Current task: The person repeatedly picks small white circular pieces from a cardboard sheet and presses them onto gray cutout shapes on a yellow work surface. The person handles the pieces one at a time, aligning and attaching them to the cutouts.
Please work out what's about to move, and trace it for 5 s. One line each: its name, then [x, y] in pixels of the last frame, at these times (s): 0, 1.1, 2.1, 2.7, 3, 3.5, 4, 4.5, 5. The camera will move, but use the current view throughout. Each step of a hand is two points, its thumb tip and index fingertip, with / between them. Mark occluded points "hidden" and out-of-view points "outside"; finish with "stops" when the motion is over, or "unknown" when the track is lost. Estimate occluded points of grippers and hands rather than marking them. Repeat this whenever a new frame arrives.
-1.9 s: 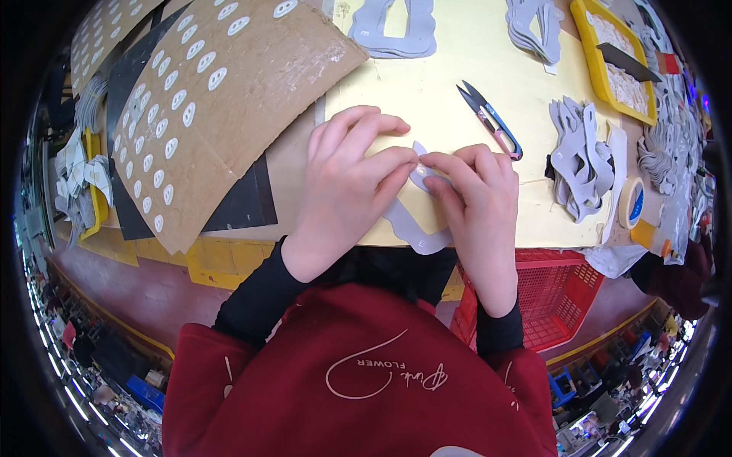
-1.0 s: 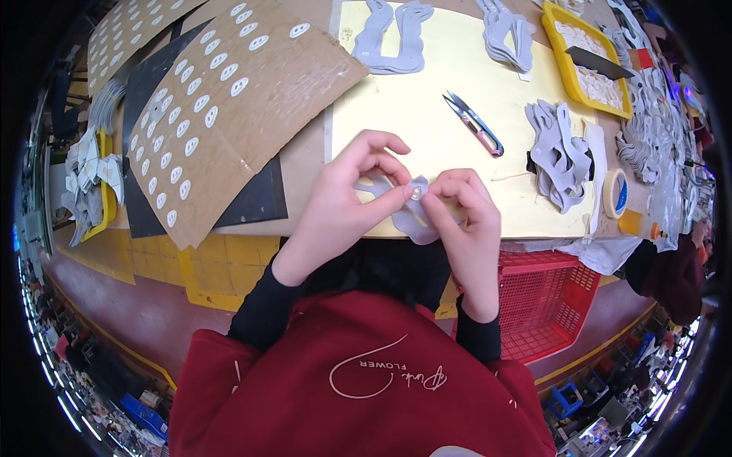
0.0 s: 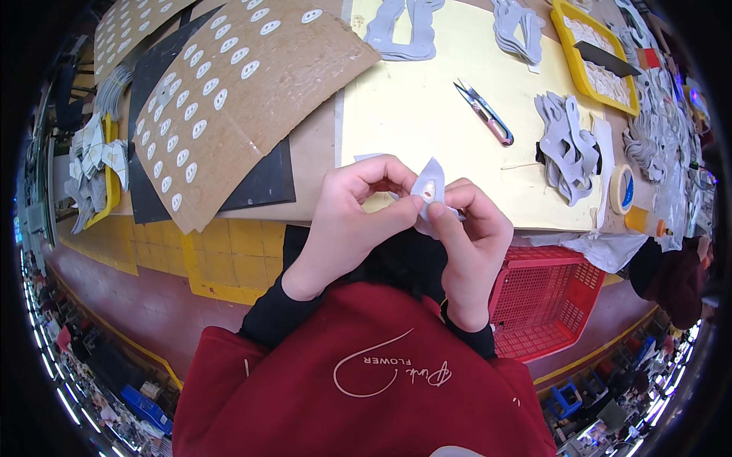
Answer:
gray U-shaped cutout: [428, 200] [420, 179] [431, 201] [428, 211] [416, 234] [414, 218] [417, 213] [421, 199] [422, 233]
small white oval piece: [428, 191] [419, 189] [429, 207] [425, 218] [415, 229] [413, 206] [418, 224] [422, 211] [424, 242]
left hand: [419, 200]/[415, 195] [415, 197]/[409, 197] [413, 214]/[410, 215] [407, 226]/[404, 225] [410, 218]/[388, 223] [400, 202]/[392, 208] [409, 225]/[399, 229] [412, 222]/[406, 221] [401, 237]/[401, 237]
right hand: [424, 206]/[431, 209] [418, 200]/[423, 205] [426, 222]/[425, 232] [425, 227]/[430, 238] [418, 221]/[419, 238] [408, 222]/[410, 233] [417, 237]/[431, 246] [416, 225]/[430, 238] [429, 251]/[444, 248]

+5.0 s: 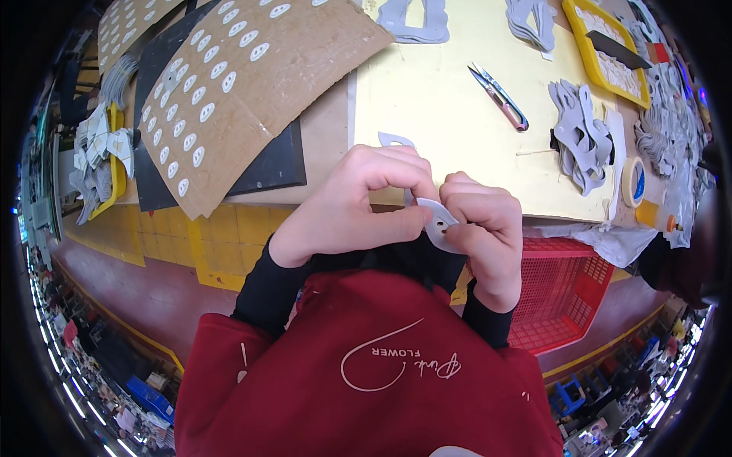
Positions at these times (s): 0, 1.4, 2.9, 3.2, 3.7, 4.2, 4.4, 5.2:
gray U-shaped cutout: [438, 217] [448, 200] [596, 129] [586, 145] stops
gray U-shaped cutout: [415, 33] [415, 33] [415, 33] [415, 33] [417, 25] [441, 88] [434, 136] [427, 139]
small white oval piece: [440, 226] [452, 185] hidden hidden hidden hidden hidden hidden
left hand: [416, 221]/[416, 221] [432, 184]/[433, 186] [340, 158]/[355, 144] [343, 146]/[360, 129] [216, 157]/[207, 138] [220, 181]/[200, 157] [223, 172]/[203, 151] [221, 164]/[210, 152]
right hand: [445, 236]/[460, 233] [450, 198]/[450, 214] [604, 140]/[601, 121] [604, 190]/[605, 174] [421, 41]/[423, 24] [466, 132]/[463, 114] [459, 195]/[451, 174] [274, 202]/[244, 167]

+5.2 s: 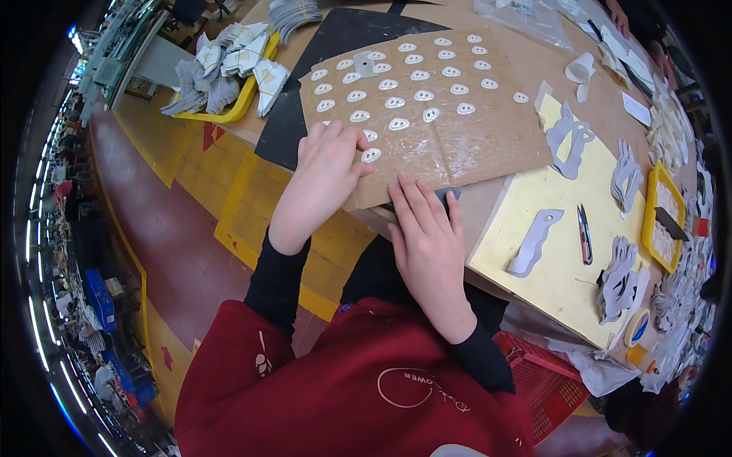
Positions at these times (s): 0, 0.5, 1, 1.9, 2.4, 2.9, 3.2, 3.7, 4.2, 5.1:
gray U-shaped cutout: [533, 242] [533, 242] [533, 242] [493, 262] [504, 257] [525, 297] [530, 274] [522, 281] [527, 277] [529, 279]
small white oval piece: [371, 155] [369, 160] [377, 137] [542, 261] [545, 254] [544, 258] [541, 264] [543, 267] [554, 256] [544, 260]
left hand: [363, 167]/[359, 150] [357, 166]/[352, 156] [352, 139]/[350, 132] [479, 245]/[485, 211] [523, 225]/[527, 210] [511, 318]/[519, 310] [522, 280]/[530, 267] [516, 278]/[527, 272] [532, 272]/[535, 261] [534, 252]/[538, 242]
right hand: [397, 227]/[395, 186] [397, 228]/[390, 188] [411, 233]/[423, 206] [543, 258]/[548, 258] [542, 258]/[546, 258] [540, 263]/[550, 261] [540, 263]/[549, 261] [516, 292]/[533, 266] [530, 289]/[538, 286] [534, 275]/[534, 279]

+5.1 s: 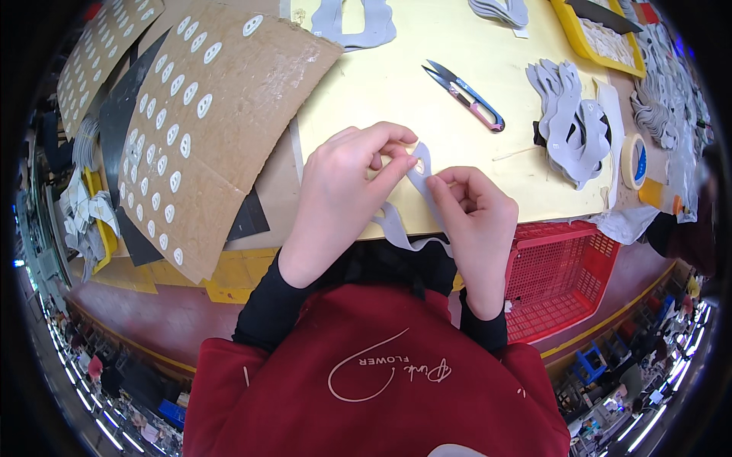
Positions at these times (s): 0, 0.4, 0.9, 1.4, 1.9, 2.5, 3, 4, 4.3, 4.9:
gray U-shaped cutout: [428, 192] [424, 182] [421, 179] [421, 178] [420, 177] [423, 180] stops
left hand: [407, 159]/[405, 144] [404, 165]/[411, 130] [402, 167]/[407, 125] [401, 165]/[408, 128] [403, 170]/[411, 119] [406, 175]/[411, 121] [400, 171]/[399, 111] [397, 165]/[394, 120] [398, 162]/[391, 109] [399, 163]/[395, 107]
right hand: [433, 182]/[438, 185] [432, 176]/[439, 181] [430, 176]/[440, 183] [429, 173]/[439, 182] [429, 176]/[440, 183] [430, 177]/[440, 183] [427, 176]/[438, 182] [426, 176]/[439, 180] [429, 173]/[439, 176] [427, 175]/[433, 158]

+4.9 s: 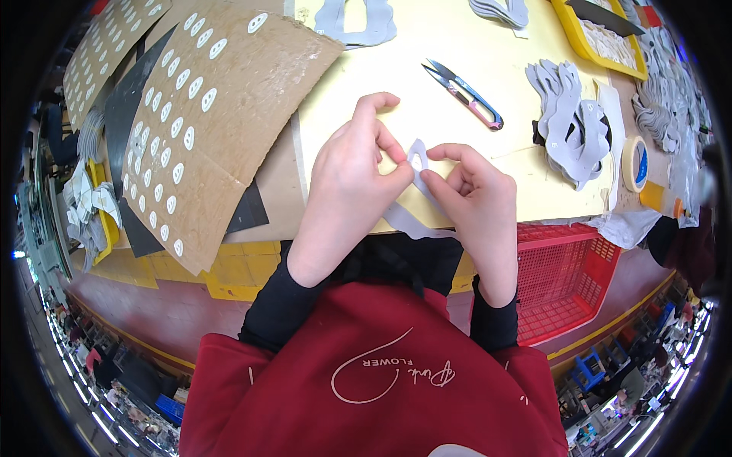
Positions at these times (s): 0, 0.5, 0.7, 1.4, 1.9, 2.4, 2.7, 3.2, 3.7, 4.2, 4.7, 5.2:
gray U-shaped cutout: [421, 185] [420, 182] [419, 181] [419, 182] [417, 181] [418, 182] [417, 181] [434, 193] [428, 189] [437, 192] stops
left hand: [398, 165]/[395, 109] [400, 162]/[394, 102] [399, 162]/[393, 98] [399, 158]/[402, 87] [399, 153]/[415, 86] [398, 155]/[418, 93] [401, 157]/[420, 103] [404, 160]/[416, 103] [403, 159]/[415, 104] [404, 161]/[416, 102] [403, 161]/[417, 103] [404, 148]/[417, 95]
right hand: [426, 177]/[433, 161] [429, 179]/[433, 161] [428, 180]/[432, 162] [429, 181]/[429, 164] [425, 181]/[427, 162] [428, 179]/[430, 166] [432, 185]/[432, 170] [432, 164]/[440, 165] [427, 158]/[441, 167] [432, 150]/[431, 144] stops

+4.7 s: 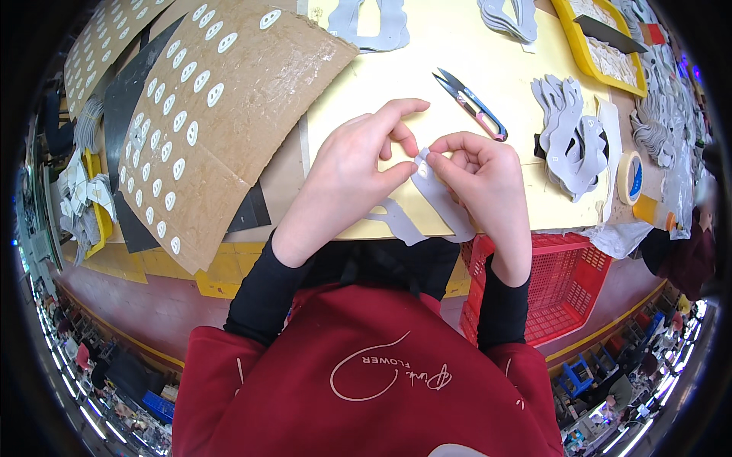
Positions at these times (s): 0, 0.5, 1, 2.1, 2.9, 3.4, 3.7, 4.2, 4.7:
gray U-shaped cutout: [440, 200] [439, 198] [439, 199] [432, 217] [421, 248] [443, 209] [433, 217] [428, 226] [424, 233]
small white oval piece: [421, 168] [421, 168] [421, 169] [428, 192] [423, 235] [441, 183] [431, 194] [430, 209] [424, 217]
left hand: [408, 168]/[424, 111] [409, 155]/[426, 103] [408, 156]/[429, 111] [417, 188]/[421, 184] [414, 237]/[403, 238] [426, 197]/[428, 189] [415, 203]/[421, 199] [415, 218]/[415, 215] [404, 232]/[401, 229]
right hand: [434, 158]/[434, 155] [432, 157]/[435, 156] [431, 158]/[434, 157] [435, 198]/[431, 196] [426, 239]/[434, 243] [450, 189]/[443, 189] [438, 204]/[433, 203] [437, 217]/[436, 216] [429, 225]/[429, 227]

